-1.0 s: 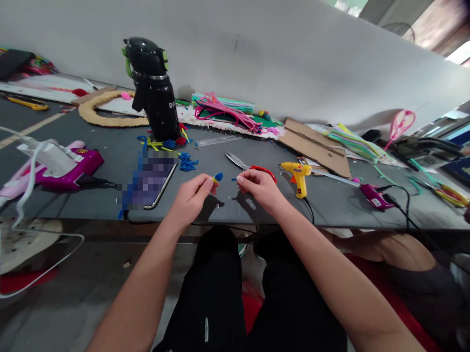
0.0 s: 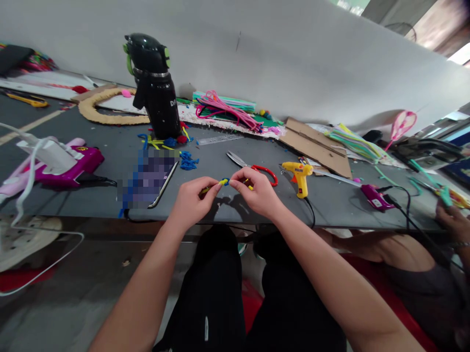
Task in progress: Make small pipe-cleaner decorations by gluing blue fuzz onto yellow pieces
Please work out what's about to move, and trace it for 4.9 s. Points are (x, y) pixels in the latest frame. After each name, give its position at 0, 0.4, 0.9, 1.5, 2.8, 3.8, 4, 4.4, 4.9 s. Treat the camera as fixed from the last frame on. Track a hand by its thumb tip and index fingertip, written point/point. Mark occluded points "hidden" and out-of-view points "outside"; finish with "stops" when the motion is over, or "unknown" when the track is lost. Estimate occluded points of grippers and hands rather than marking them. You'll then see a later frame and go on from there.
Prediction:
yellow pipe cleaner with blue tip: (222, 183) (223, 182) (223, 182) (224, 183) (225, 187) (204, 172) (211, 177) stops
left hand: (222, 186)/(221, 190) (222, 186)/(222, 190) (222, 187)/(222, 191) (222, 187)/(223, 190) (222, 191)/(223, 194) (216, 181)/(214, 183) (220, 186)/(219, 185) (218, 183)/(214, 192) (215, 183)/(213, 193)
right hand: (230, 182)/(231, 184) (231, 180)/(232, 184) (232, 181)/(231, 184) (228, 187)/(224, 179) (225, 168)/(221, 164) (228, 187)/(225, 186) (225, 192)/(229, 182) (221, 188)/(221, 183) (217, 188)/(218, 188)

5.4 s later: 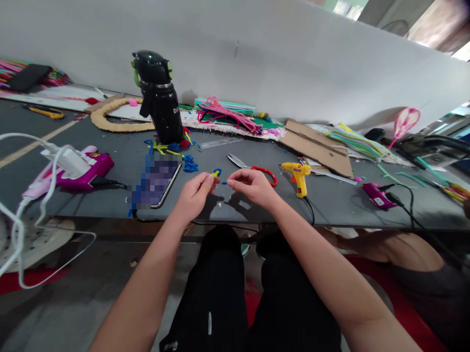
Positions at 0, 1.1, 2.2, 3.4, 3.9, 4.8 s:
yellow pipe cleaner with blue tip: (216, 174) (222, 184) (220, 185) (222, 186) (221, 186) (215, 177)
yellow hot glue gun: (297, 172) (297, 172) (297, 172) (297, 172) (297, 172) (275, 179)
left hand: (215, 177)/(217, 189) (221, 187)/(217, 199) (219, 186)/(215, 199) (219, 187)/(212, 201) (219, 186)/(214, 201) (215, 180)/(217, 187)
right hand: (227, 183)/(228, 184) (227, 184)/(231, 184) (224, 187)/(220, 180) (225, 194)/(221, 181) (230, 192)/(222, 174) unknown

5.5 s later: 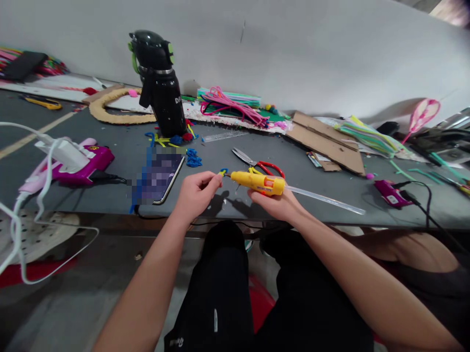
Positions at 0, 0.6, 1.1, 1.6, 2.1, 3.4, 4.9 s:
yellow hot glue gun: (261, 183) (261, 183) (261, 182) (262, 181) (262, 182) (306, 164) (306, 165)
right hand: (252, 195)/(255, 196) (253, 196)/(257, 198) (254, 194)/(258, 196) (254, 194)/(260, 197) (254, 194)/(258, 197) (296, 173)/(304, 176) (208, 163)/(203, 160)

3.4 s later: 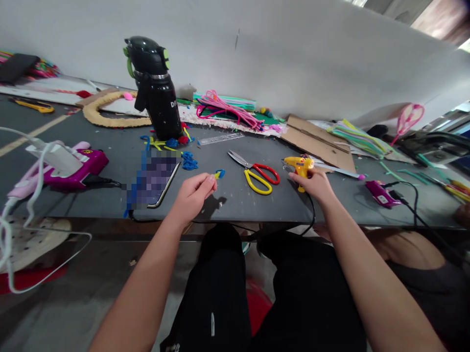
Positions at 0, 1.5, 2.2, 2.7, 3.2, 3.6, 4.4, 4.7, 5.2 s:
yellow pipe cleaner with blue tip: (218, 175) (219, 183) (219, 183) (200, 165) (189, 165) (195, 165) (202, 169) (207, 170) (208, 173)
small blue fuzz piece: hidden (198, 166) (203, 162) (206, 158) hidden hidden hidden hidden hidden
left hand: (216, 177)/(214, 192) (214, 184)/(212, 199) (215, 184)/(212, 199) (202, 169)/(207, 180) (204, 172)/(202, 176) (209, 173)/(208, 177) (213, 179)/(212, 183) (216, 182)/(215, 189) (215, 185)/(214, 193)
right hand: (290, 175)/(298, 177) (204, 166)/(199, 163) (204, 166)/(204, 166) (204, 158)/(207, 159) (206, 162)/(208, 161) (211, 178)/(209, 173) (215, 181)/(216, 184) (218, 181)/(220, 185) (220, 184)/(220, 187)

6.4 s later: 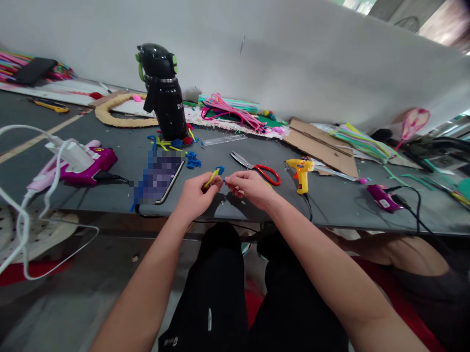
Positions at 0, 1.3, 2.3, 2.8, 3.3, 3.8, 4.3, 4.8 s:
yellow pipe cleaner with blue tip: (217, 173) (229, 188) stops
small blue fuzz piece: (224, 181) (234, 186) (236, 186) (234, 186) hidden hidden hidden hidden
left hand: (220, 185)/(221, 185) (228, 190)/(220, 202) stops
right hand: (223, 180)/(228, 186) (237, 189)/(239, 191) (237, 187)/(240, 187) (238, 187)/(238, 188) (238, 185)/(238, 187) (234, 187)/(232, 188) stops

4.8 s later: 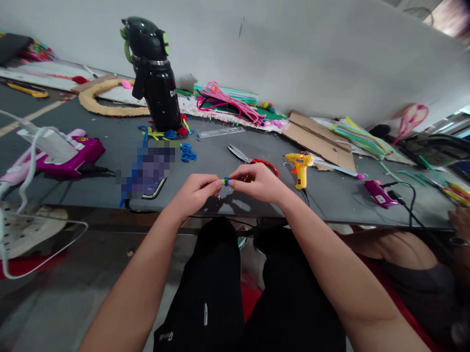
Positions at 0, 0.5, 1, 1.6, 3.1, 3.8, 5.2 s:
yellow pipe cleaner with blue tip: (225, 182) (222, 185) (219, 184) (219, 182) (202, 163) (219, 173) (221, 171)
small blue fuzz piece: hidden hidden (194, 157) hidden (223, 178) hidden (238, 171)
left hand: (224, 182)/(214, 196) (219, 185)/(210, 200) (217, 184)/(209, 199) (217, 184)/(208, 198) (217, 175)/(214, 177) (221, 180)/(219, 186) (219, 176)/(222, 182)
right hand: (230, 184)/(228, 185) (212, 161)/(210, 162) (196, 156)/(195, 156) (205, 153)/(201, 152) (225, 180)/(227, 170) (224, 180)/(224, 180) (239, 175)/(241, 175)

